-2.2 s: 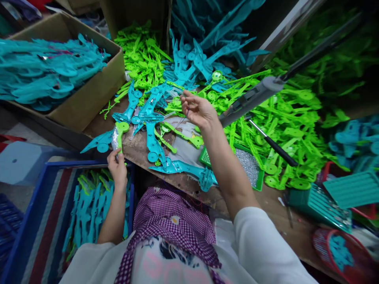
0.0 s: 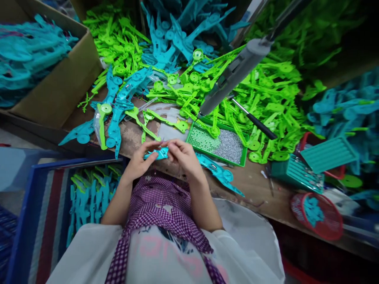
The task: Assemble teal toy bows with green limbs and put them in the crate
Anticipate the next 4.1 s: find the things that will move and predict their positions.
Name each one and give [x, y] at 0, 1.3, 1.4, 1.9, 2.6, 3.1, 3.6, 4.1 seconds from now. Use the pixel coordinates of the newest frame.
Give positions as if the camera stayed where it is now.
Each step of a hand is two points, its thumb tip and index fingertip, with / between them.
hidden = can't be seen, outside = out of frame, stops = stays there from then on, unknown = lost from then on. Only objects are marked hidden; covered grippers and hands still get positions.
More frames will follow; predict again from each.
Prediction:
teal bow body: [192, 159] [198, 162] [198, 162] [201, 162] stops
green bow limb: [144, 130] [144, 130] [144, 130] [144, 130] [144, 130] [144, 130] [137, 149] [139, 145]
green bow limb: [169, 122] [169, 122] [169, 122] [169, 122] [169, 120] [166, 127] [176, 127] [168, 124]
left hand: [158, 154]/[160, 144] [149, 162]/[153, 157] [149, 159]/[153, 154] [158, 127]/[165, 123] [160, 117]/[164, 117] [161, 125]/[157, 127] [145, 142]/[142, 137] [139, 160]/[134, 155]
right hand: [165, 143]/[159, 147] [247, 167]/[271, 162] [237, 168]/[251, 158] [182, 165]/[180, 155] [189, 153]/[186, 145] [187, 150]/[183, 147] [188, 135]/[188, 133] [150, 142]/[150, 141]

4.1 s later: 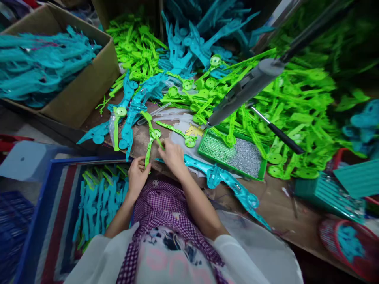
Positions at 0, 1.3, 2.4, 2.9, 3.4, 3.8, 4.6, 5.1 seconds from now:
green bow limb: [150, 148] [141, 136] [163, 140] [167, 137] [167, 134] [169, 133] [171, 137] [171, 137]
green bow limb: [153, 131] [207, 174] [297, 154] [297, 154] [297, 154] [296, 160] [294, 168] [279, 187]
left hand: [149, 164]/[144, 158] [136, 158]/[131, 158] [172, 150]/[167, 145] [176, 143]/[169, 139] [174, 151]/[174, 144] [178, 151]/[176, 150] [272, 184]/[281, 190] [238, 209]/[237, 208]
right hand: [161, 146]/[161, 145] [251, 175]/[241, 177] [195, 164]/[191, 157] [180, 166]/[178, 152] [176, 168]/[172, 156] [251, 160]/[240, 159] [282, 178]/[286, 172] [263, 203]/[267, 190]

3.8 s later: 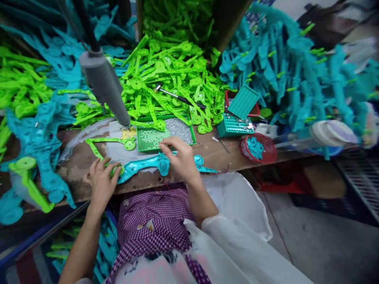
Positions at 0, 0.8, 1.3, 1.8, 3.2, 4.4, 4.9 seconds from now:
green bow limb: [198, 121] [207, 124] [206, 143] [203, 144] stops
thin red string: hidden hidden hidden hidden hidden [163, 189] [130, 161]
left hand: [118, 167]/[119, 165] [198, 145]/[206, 145] [188, 180]/[189, 180] [188, 178]/[190, 178] [180, 212]/[183, 207] [168, 198]/[169, 202] [73, 166]/[83, 160]
right hand: [161, 145]/[158, 147] [204, 136]/[204, 130] [202, 162]/[201, 150] [203, 161]/[198, 150] [219, 190]/[212, 178] [166, 167]/[162, 167] [163, 166]/[162, 165]

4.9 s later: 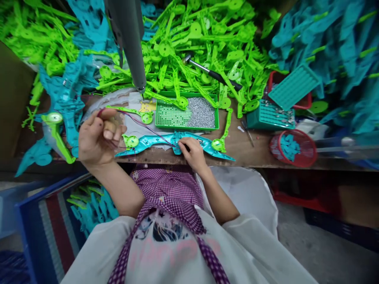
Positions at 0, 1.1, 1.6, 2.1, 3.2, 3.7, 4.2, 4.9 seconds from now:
thin red string: [148, 129] [168, 166] [175, 168] hidden hidden hidden hidden hidden
left hand: [98, 113]/[107, 112] [174, 170]/[174, 166] [138, 157]/[136, 148] [173, 173]/[189, 163] [176, 141]/[170, 143] [176, 140]/[165, 131] [175, 139]/[165, 133] [175, 143]/[163, 135]
right hand: [179, 144]/[177, 144] [176, 159]/[176, 161] [280, 180]/[285, 194] [181, 175]/[176, 155] [185, 148]/[184, 150] [183, 141]/[184, 143] [182, 142]/[183, 144] [182, 144]/[182, 144]

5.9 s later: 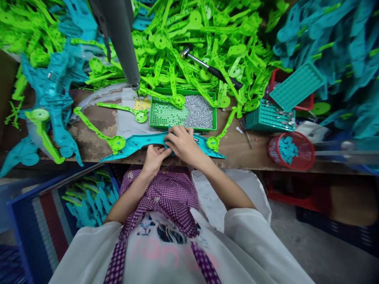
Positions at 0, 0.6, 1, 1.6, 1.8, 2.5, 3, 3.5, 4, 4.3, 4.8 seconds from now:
thin red string: hidden hidden hidden [164, 140] [164, 143] [164, 141] [164, 138] [164, 139] [150, 136] [119, 130] [103, 134]
left hand: [175, 150]/[162, 134] [174, 150]/[163, 141] [174, 153]/[167, 141] [162, 140]/[163, 141] [160, 140]/[159, 142] [154, 139]/[153, 142] [155, 143]/[154, 145] [156, 144]/[154, 146] [137, 134]/[134, 137] [106, 125]/[102, 125] [89, 133]/[86, 135]
right hand: [165, 142]/[165, 141] [160, 135]/[158, 135] [167, 146]/[166, 144] [176, 150]/[180, 145] [178, 161]/[182, 162] [185, 145]/[182, 143] [177, 145]/[175, 145] [178, 145]/[175, 146] [185, 148]/[183, 139] [178, 167]/[182, 156] [181, 139]/[186, 127]

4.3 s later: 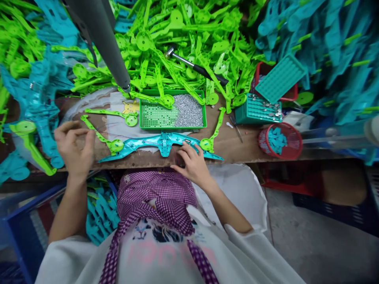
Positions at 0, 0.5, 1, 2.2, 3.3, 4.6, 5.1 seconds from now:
green bow limb: [99, 136] [99, 136] [99, 136] [99, 136] [104, 146] [103, 144] [110, 143]
thin red string: [110, 136] [94, 142] [96, 150] hidden hidden [103, 150] [107, 138]
left hand: [95, 133]/[92, 133] [80, 142]/[77, 144] [73, 140]/[78, 148] [106, 153]/[100, 154] [107, 158]/[110, 158] [102, 153]/[104, 152] [117, 154]/[118, 146]
right hand: [172, 168]/[175, 156] [173, 141]/[177, 128] [136, 150]/[136, 149] [99, 171]/[94, 139] [106, 154]/[99, 145] [95, 153]/[109, 152] [102, 134]/[107, 136]

